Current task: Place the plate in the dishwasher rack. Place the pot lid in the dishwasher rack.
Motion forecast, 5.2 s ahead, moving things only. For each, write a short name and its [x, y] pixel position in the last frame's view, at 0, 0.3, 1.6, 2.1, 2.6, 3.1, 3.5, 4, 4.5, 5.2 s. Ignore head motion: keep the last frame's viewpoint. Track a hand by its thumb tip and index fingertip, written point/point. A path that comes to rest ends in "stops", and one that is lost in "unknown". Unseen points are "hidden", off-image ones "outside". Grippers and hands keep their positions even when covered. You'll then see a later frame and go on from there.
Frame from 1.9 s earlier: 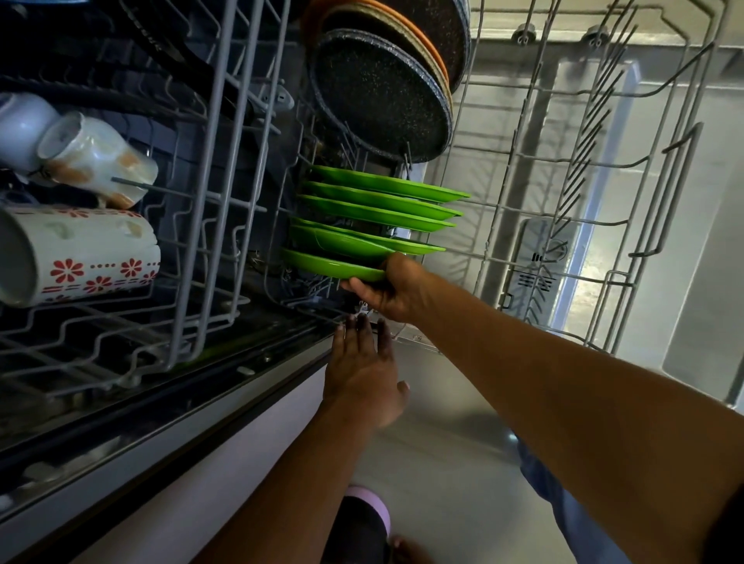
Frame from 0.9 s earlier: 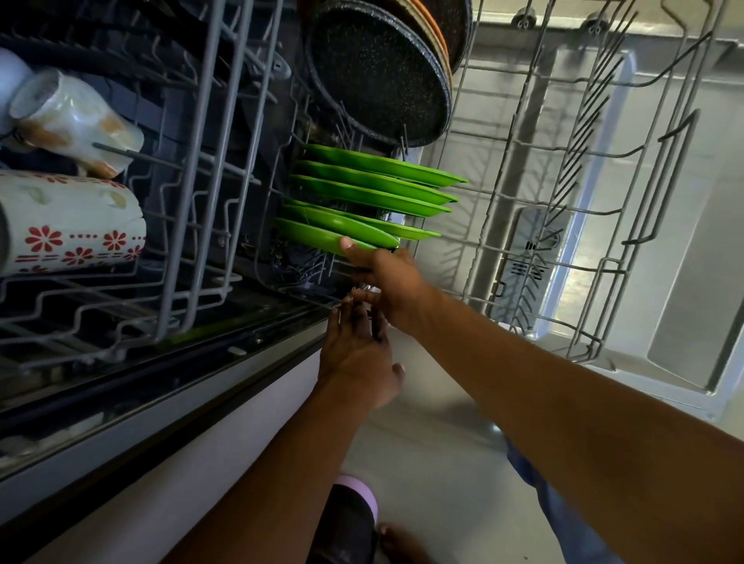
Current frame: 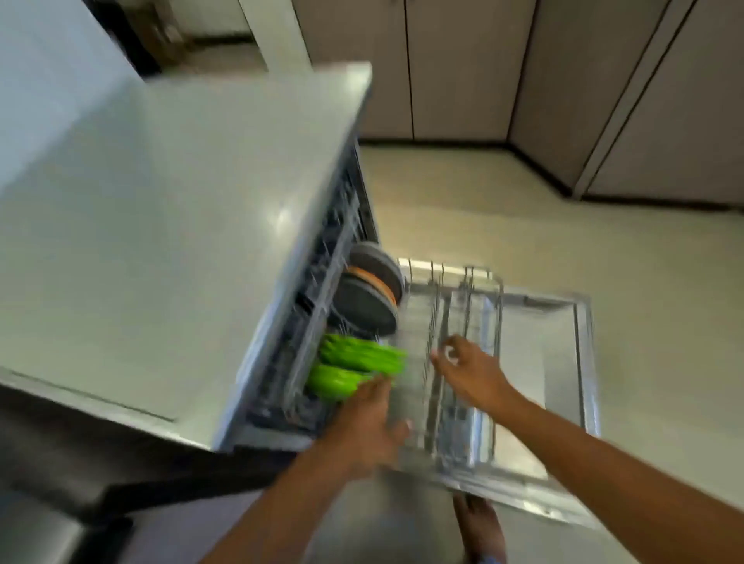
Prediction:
left hand: [408, 419]/[389, 372] [221, 504]/[189, 336] unknown
right hand: [432, 351]/[442, 341] [299, 380]/[323, 318] unknown

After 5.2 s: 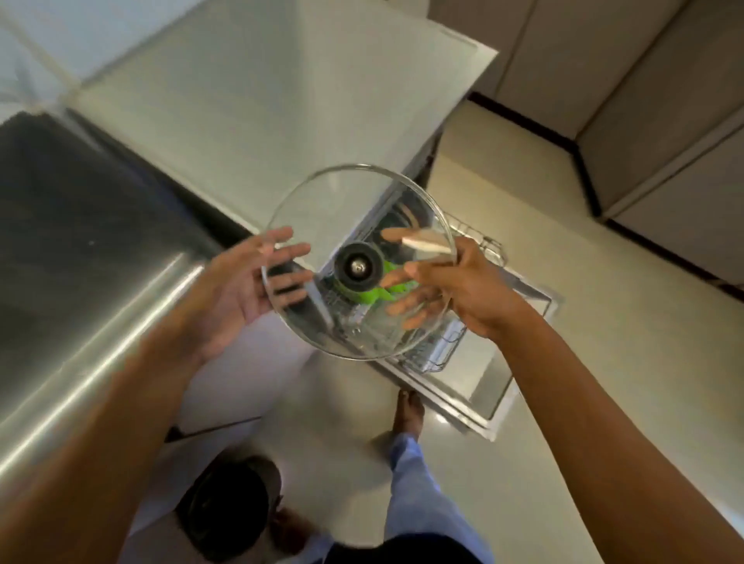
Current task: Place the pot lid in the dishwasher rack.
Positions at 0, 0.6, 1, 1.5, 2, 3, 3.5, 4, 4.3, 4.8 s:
large glass pot lid: [359, 263] [489, 226] [478, 234] [483, 224] [482, 227] [469, 247] stops
left hand: [271, 249]/[291, 234] [436, 266]/[430, 252] [419, 325]/[417, 309] [408, 342]/[406, 328] [402, 348]/[399, 342] [398, 345]/[396, 344] [438, 316]/[441, 300] outside/[46, 503] outside outside
right hand: [404, 275]/[390, 242] [509, 238]/[504, 219] [498, 239]/[486, 222] [502, 230]/[495, 217] [501, 230]/[494, 223] [482, 251]/[480, 244] [463, 240]/[473, 217] [39, 523]/[26, 434] outside unknown

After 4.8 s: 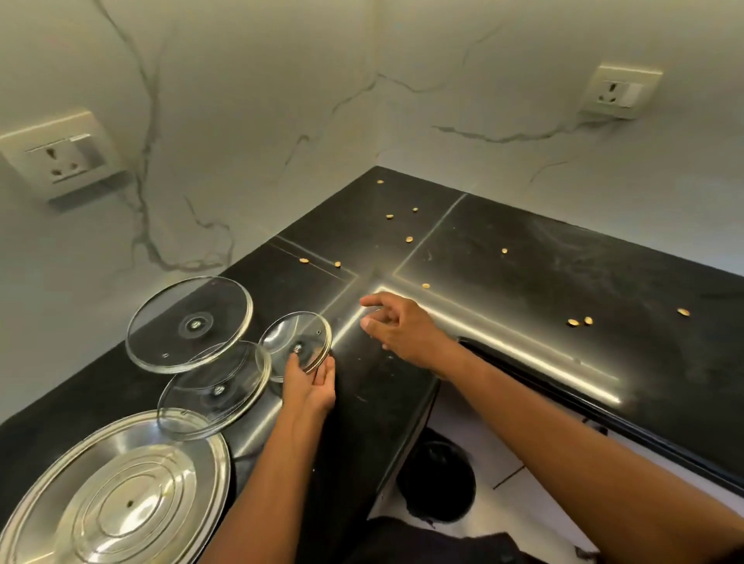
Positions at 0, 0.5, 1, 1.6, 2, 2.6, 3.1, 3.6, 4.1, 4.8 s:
small glass pot lid: [295, 345] [373, 293] outside outside outside outside outside outside outside outside
left hand: [299, 349]/[322, 352] [373, 318]/[379, 313] [694, 447]/[696, 457] outside outside outside outside outside outside outside
right hand: [362, 321]/[361, 303] [446, 307]/[447, 289] outside outside outside outside outside outside outside outside

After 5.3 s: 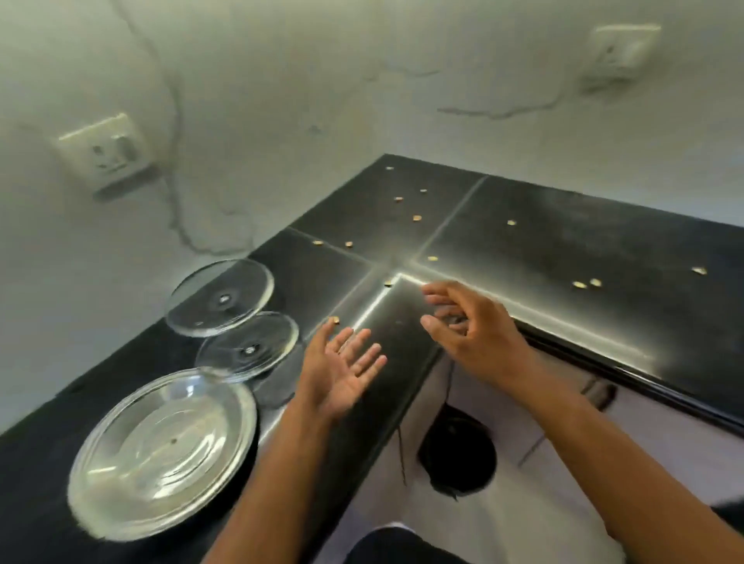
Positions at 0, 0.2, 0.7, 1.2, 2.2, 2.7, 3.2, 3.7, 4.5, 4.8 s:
medium glass pot lid: [248, 347] [248, 347] [243, 346] [306, 329] outside outside outside outside outside outside
left hand: [337, 320]/[359, 328] [272, 325]/[310, 336] [281, 336]/[293, 328] [335, 328]/[349, 320] outside outside outside outside outside outside
right hand: [423, 321]/[420, 290] [359, 322]/[353, 298] [344, 306]/[338, 288] [385, 298]/[385, 283] outside outside outside outside outside outside

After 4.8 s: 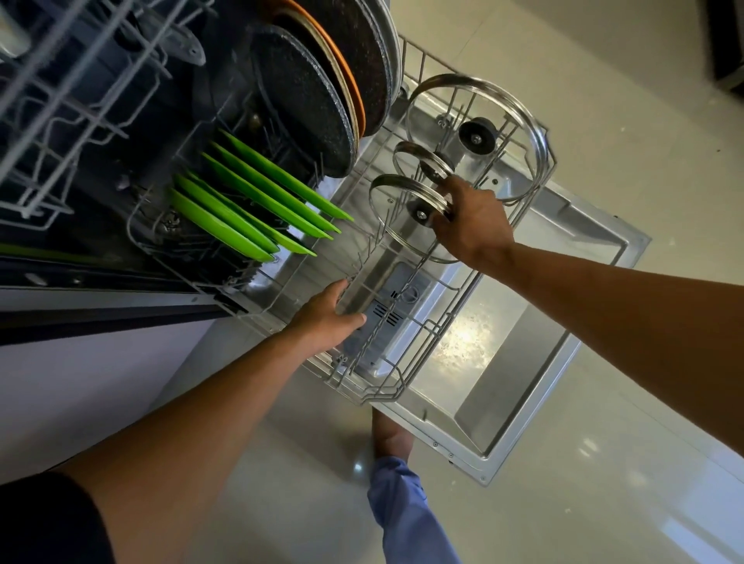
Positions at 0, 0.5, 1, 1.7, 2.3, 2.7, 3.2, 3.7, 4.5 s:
left hand: [365, 312]/[347, 273] [332, 292]/[327, 252] unknown
right hand: [433, 213]/[436, 188] [314, 147]/[329, 91] unknown

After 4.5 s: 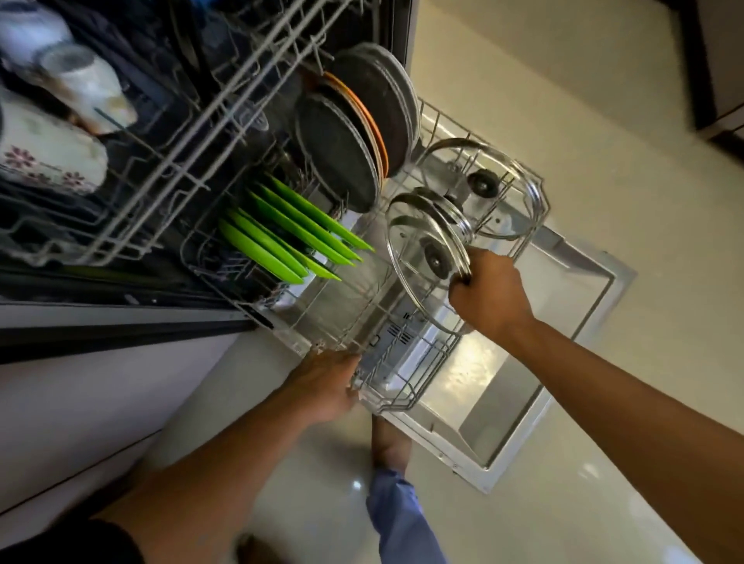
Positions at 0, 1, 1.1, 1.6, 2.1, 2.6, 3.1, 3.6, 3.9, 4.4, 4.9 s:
large glass pot lid: [431, 263] [417, 273] [409, 279] [386, 274] [383, 271] [389, 396] hidden hidden hidden hidden hidden
left hand: [359, 387]/[360, 350] [351, 400]/[349, 374] [352, 400]/[350, 374] [349, 399]/[349, 375] [357, 366]/[354, 338] [267, 310]/[280, 262] unknown
right hand: [466, 287]/[452, 284] [456, 295]/[440, 281] [448, 300]/[431, 269] [419, 305]/[402, 260] [388, 308]/[405, 259] [216, 232]/[266, 133] unknown

